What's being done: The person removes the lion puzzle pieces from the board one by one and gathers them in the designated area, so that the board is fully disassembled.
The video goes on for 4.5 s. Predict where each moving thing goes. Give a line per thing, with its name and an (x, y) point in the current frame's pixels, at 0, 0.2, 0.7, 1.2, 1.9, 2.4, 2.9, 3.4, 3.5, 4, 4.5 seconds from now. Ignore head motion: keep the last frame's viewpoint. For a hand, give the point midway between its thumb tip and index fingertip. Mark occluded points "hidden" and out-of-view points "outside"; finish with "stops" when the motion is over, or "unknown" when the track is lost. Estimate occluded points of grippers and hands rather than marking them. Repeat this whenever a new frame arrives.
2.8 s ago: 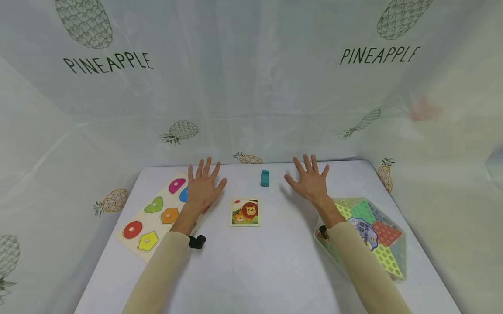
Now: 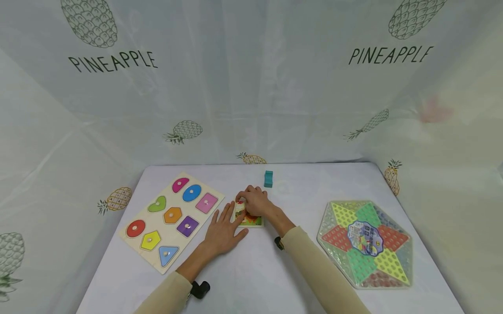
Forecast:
cream puzzle piece with red spot: (240, 206) (240, 206) (240, 206) (240, 206) (240, 206) (240, 205) (240, 205) (240, 204) (240, 204) (240, 203) (254, 197)
right hand: (242, 203) (242, 203) (241, 204) (241, 205) (240, 206) (240, 205) (240, 205) (241, 204) (240, 203) (239, 201) (254, 194)

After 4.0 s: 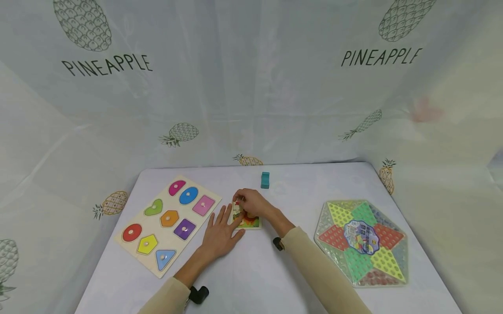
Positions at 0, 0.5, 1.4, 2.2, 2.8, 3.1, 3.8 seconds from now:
cream puzzle piece with red spot: (237, 205) (251, 198) (267, 207) (266, 207) (266, 207) (266, 207) hidden
right hand: (236, 203) (251, 196) (266, 204) (267, 204) (267, 204) (267, 203) (247, 204)

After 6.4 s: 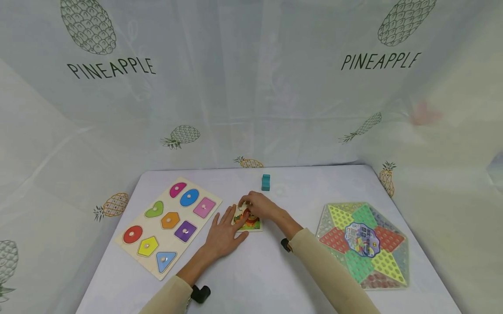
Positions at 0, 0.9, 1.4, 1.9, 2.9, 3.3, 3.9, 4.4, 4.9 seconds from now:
cream puzzle piece with mane edge: (244, 207) (246, 203) (265, 202) (276, 207) stops
right hand: (244, 208) (247, 202) (267, 200) (278, 207) stops

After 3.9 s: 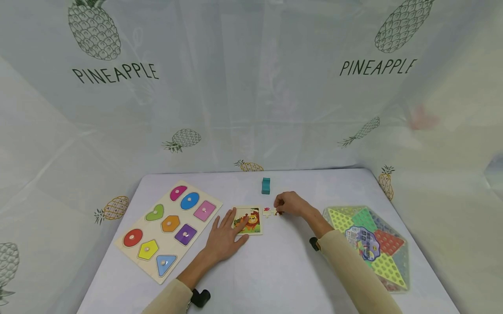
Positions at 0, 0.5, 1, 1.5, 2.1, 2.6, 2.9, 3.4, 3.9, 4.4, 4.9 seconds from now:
right hand: (277, 211) (278, 211) (275, 208) (261, 208) (253, 216) (254, 215) (254, 215) (254, 216) (253, 211) (253, 212) (261, 208)

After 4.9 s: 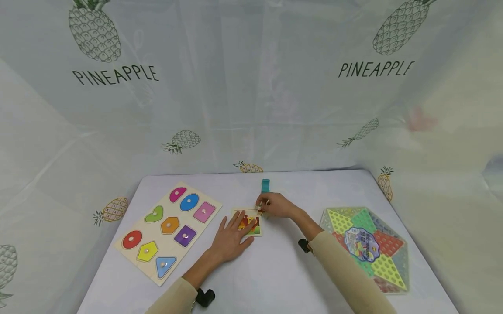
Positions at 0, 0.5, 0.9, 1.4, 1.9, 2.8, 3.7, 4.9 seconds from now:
corner puzzle piece with red mane: (260, 208) (280, 209) (286, 212) stops
right hand: (260, 209) (282, 208) (288, 211) (289, 212) (289, 212) (290, 213) (289, 212) (245, 218)

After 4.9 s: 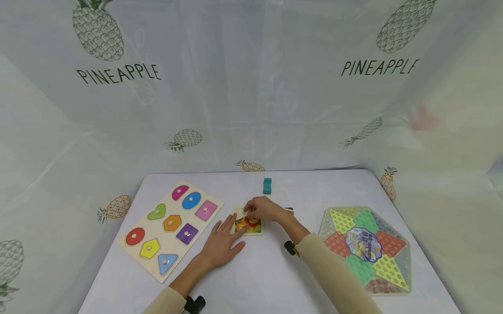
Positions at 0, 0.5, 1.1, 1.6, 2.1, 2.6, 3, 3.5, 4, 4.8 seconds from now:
puzzle piece with green foliage: (239, 220) (239, 219) (239, 219) (238, 218) (238, 217) (247, 214) (258, 213) (268, 216) stops
right hand: (246, 216) (239, 220) (239, 218) (239, 219) (238, 220) (248, 212) (260, 211) (271, 215) (272, 219) (272, 222)

